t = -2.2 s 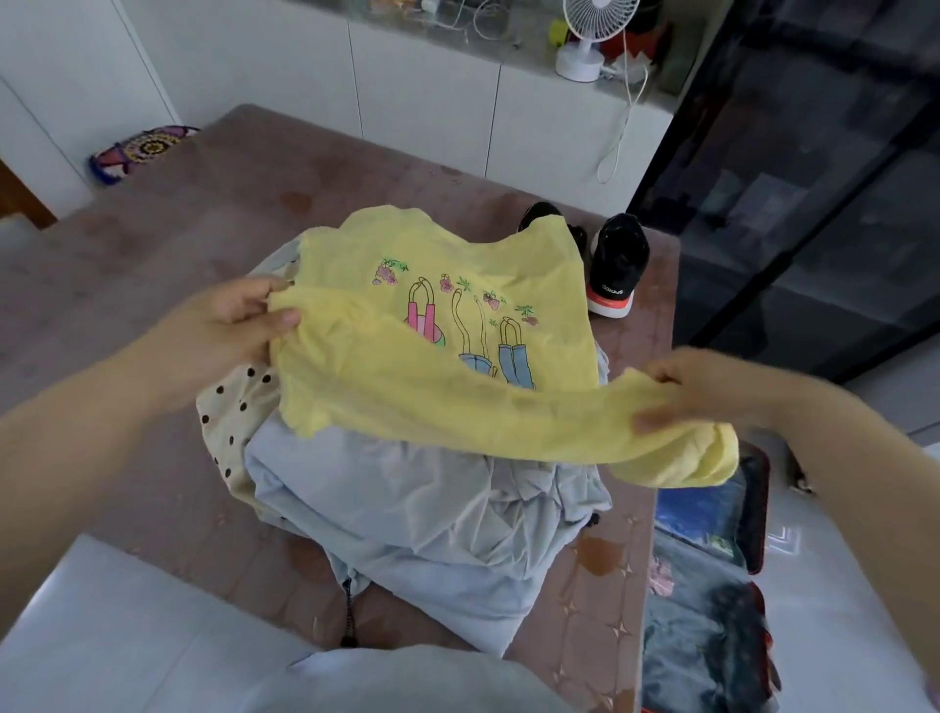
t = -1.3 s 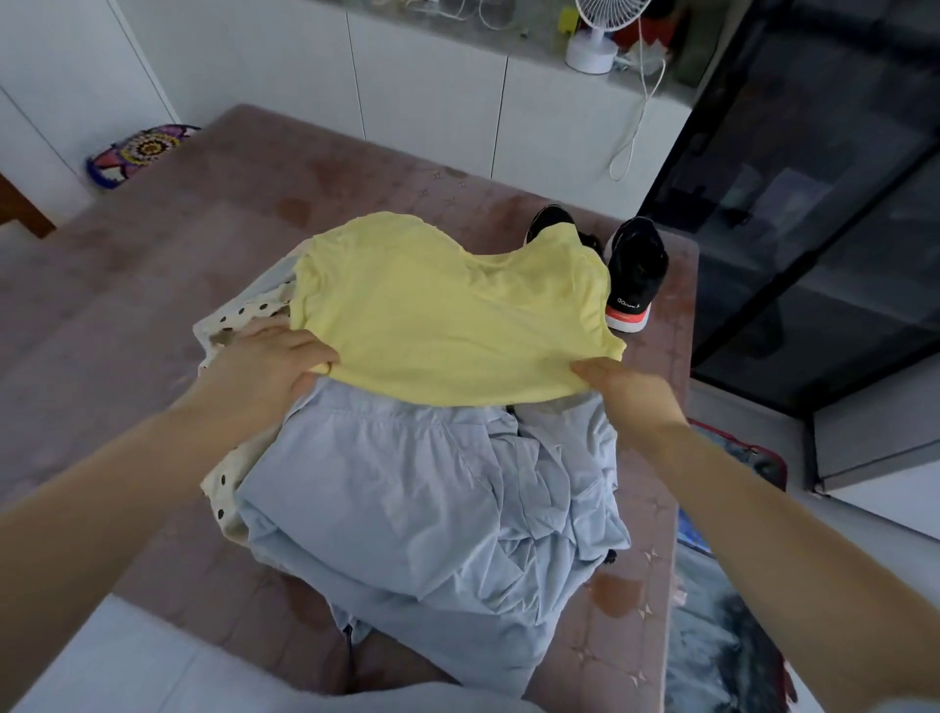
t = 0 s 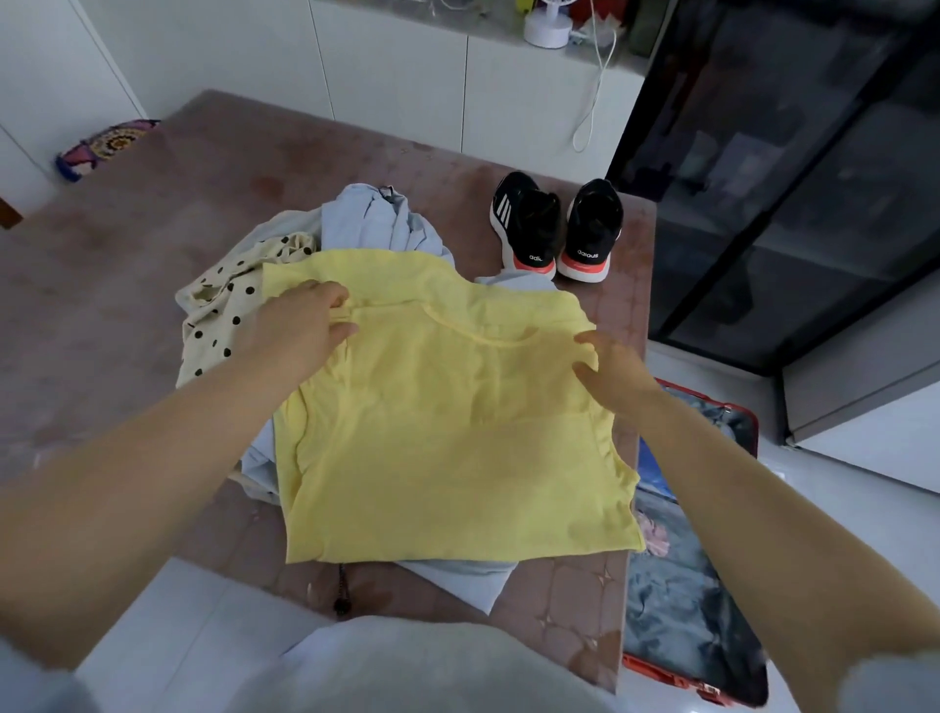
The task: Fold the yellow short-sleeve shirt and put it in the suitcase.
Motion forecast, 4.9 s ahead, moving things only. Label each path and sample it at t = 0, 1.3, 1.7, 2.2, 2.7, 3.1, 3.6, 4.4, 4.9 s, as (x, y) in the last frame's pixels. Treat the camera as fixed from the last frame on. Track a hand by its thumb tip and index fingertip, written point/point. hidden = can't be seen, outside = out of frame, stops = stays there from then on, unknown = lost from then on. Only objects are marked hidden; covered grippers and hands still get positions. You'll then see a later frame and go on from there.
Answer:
yellow short-sleeve shirt: (448, 419) (421, 388) (416, 388) (423, 380) (406, 375) (407, 375) (353, 398) (369, 384) (500, 482)
left hand: (354, 320)/(345, 295) (396, 381)/(394, 342) (536, 478)/(541, 427) (585, 421)/(581, 411) (518, 385)/(514, 399) (375, 421)/(370, 448) (279, 526)/(278, 536) (361, 528)/(365, 477) (440, 546)/(446, 536)
right hand: (577, 363)/(573, 338) (549, 446)/(574, 422) (591, 490)/(613, 471) (588, 421)/(607, 385) (594, 348)/(577, 347) (496, 223)/(477, 235) (321, 308)/(306, 261) (487, 460)/(456, 448) (613, 552)/(593, 548)

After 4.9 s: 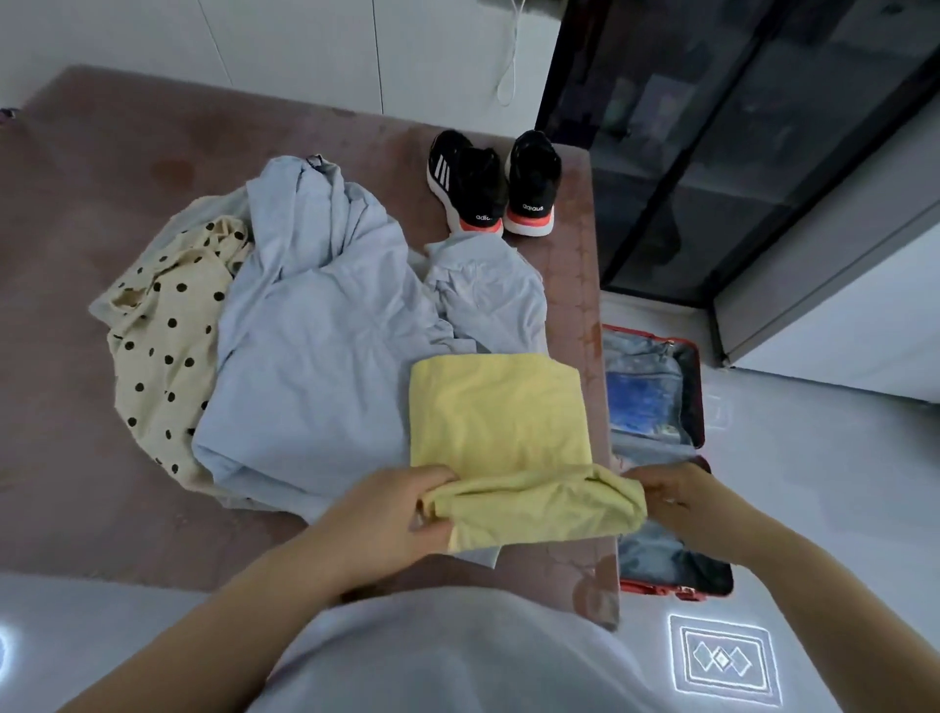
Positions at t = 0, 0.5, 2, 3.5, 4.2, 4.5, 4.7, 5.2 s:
yellow short-sleeve shirt: (507, 448) (525, 426) (547, 433) (699, 532) (725, 477) (681, 476) (666, 479) (662, 484)
left hand: (461, 520)/(463, 509) (482, 370)/(484, 337) (511, 399)/(470, 374) (646, 507)/(618, 518) (690, 463)/(675, 465) (656, 471)/(643, 459) (649, 476)/(646, 456) (655, 490)/(652, 470)
right hand: (620, 499)/(600, 498) (575, 390)/(586, 393) (612, 412)/(621, 422) (745, 550)/(735, 546) (759, 490)/(753, 488) (708, 479)/(709, 477) (684, 485)/(695, 474) (671, 501)/(678, 485)

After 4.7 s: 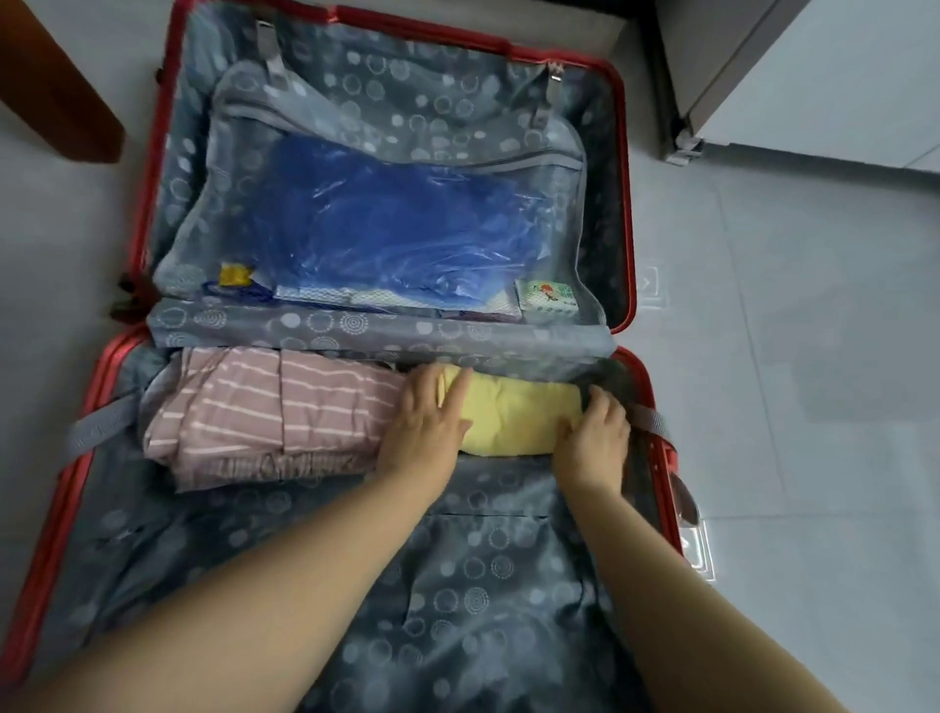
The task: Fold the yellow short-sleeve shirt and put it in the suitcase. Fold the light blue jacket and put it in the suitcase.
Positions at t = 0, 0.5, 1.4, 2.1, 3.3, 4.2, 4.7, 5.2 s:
yellow short-sleeve shirt: (514, 413) (496, 428) stops
left hand: (469, 413)/(460, 357) (415, 496)/(418, 412) unknown
right hand: (569, 417)/(596, 384) (495, 508)/(528, 439) unknown

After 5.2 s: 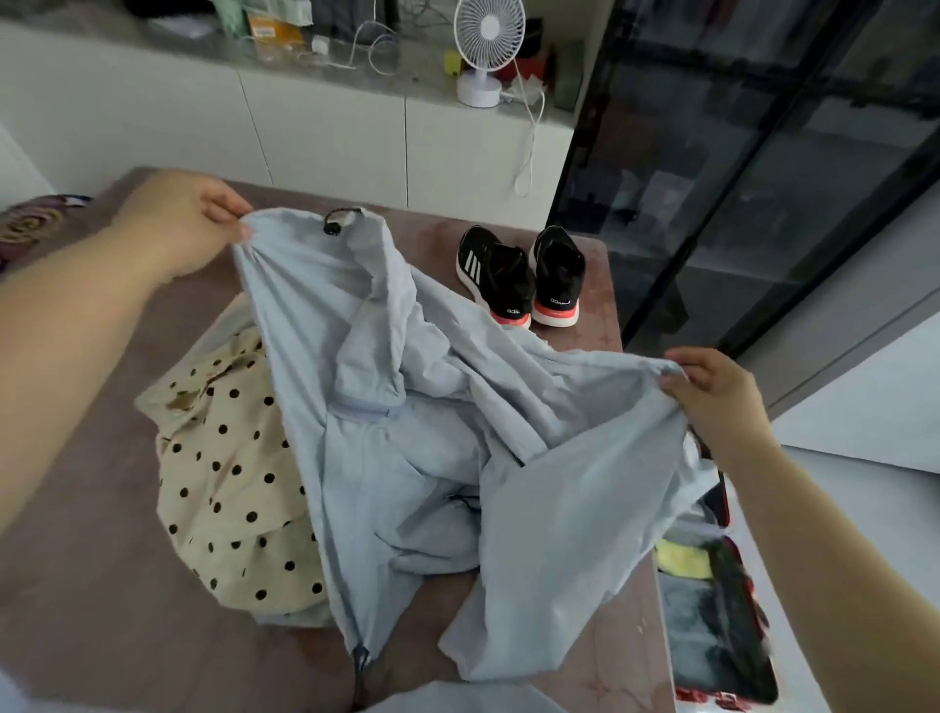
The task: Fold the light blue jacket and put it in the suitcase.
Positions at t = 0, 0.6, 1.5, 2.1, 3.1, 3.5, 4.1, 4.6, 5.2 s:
light blue jacket: (455, 448) (424, 448) (440, 451) (446, 455) (411, 402) (414, 415) (406, 438) (422, 428) (399, 392)
left hand: (246, 231)/(252, 216) (314, 312)/(319, 266) (332, 406)/(322, 416) (517, 395)/(529, 357) (182, 251)/(184, 248) (299, 201)/(291, 213) (358, 308)/(337, 285) (394, 279)/(379, 273) (220, 142)/(172, 87)
right hand: (664, 378)/(667, 359) (537, 431)/(531, 365) (493, 237)/(480, 201) (574, 547)/(595, 541) (496, 260)/(497, 217) (576, 387)/(586, 383) (564, 510)/(582, 509) (612, 409)/(614, 398) (549, 293)/(569, 257)

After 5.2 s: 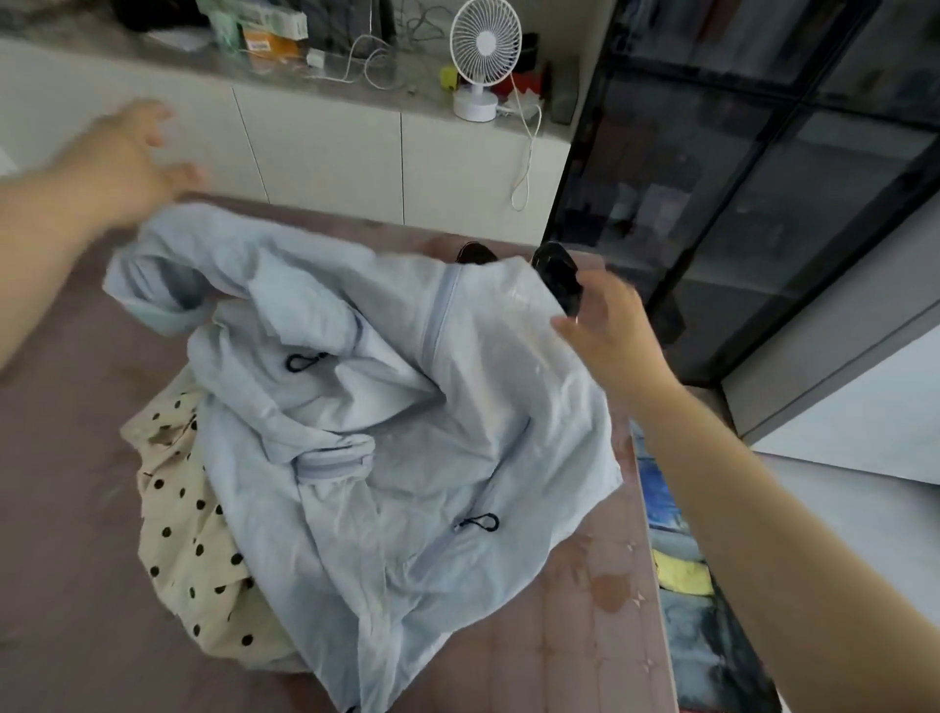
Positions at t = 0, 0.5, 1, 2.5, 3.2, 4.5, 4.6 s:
light blue jacket: (397, 419) (403, 434) (424, 428) (415, 467) (410, 492) (399, 489) (385, 491)
left hand: (213, 168)/(165, 113) (308, 423)/(316, 375) (304, 490)/(306, 487) (184, 578)/(170, 637) (436, 380)/(448, 313) (446, 341)/(446, 307) (463, 332)/(463, 295)
right hand: (550, 320)/(570, 282) (521, 534)/(516, 548) (589, 473)/(619, 453) (616, 655)/(602, 645) (558, 444)/(571, 405) (617, 565)/(620, 577) (603, 635)/(608, 648)

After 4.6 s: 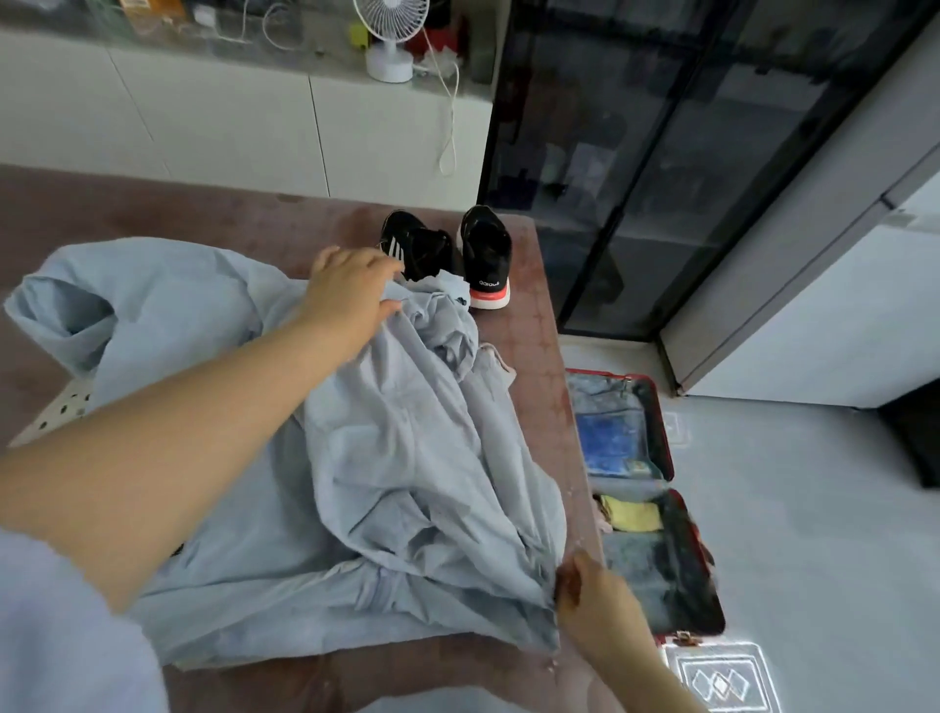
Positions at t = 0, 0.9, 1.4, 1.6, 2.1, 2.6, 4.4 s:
light blue jacket: (331, 463) (357, 455) (364, 453) (353, 438) (374, 447) (380, 459) (351, 448)
left hand: (401, 296)/(397, 258) (413, 317)/(402, 281) (377, 307)/(392, 287) (363, 323)/(367, 283) (394, 352)/(409, 337) (410, 379)/(430, 347) (394, 351)/(410, 298)
right hand: (558, 576)/(562, 587) (555, 534)/(573, 529) (468, 323)/(475, 332) (525, 193)/(494, 187) (516, 416)/(494, 412) (564, 358)/(599, 356) (357, 527)/(362, 523)

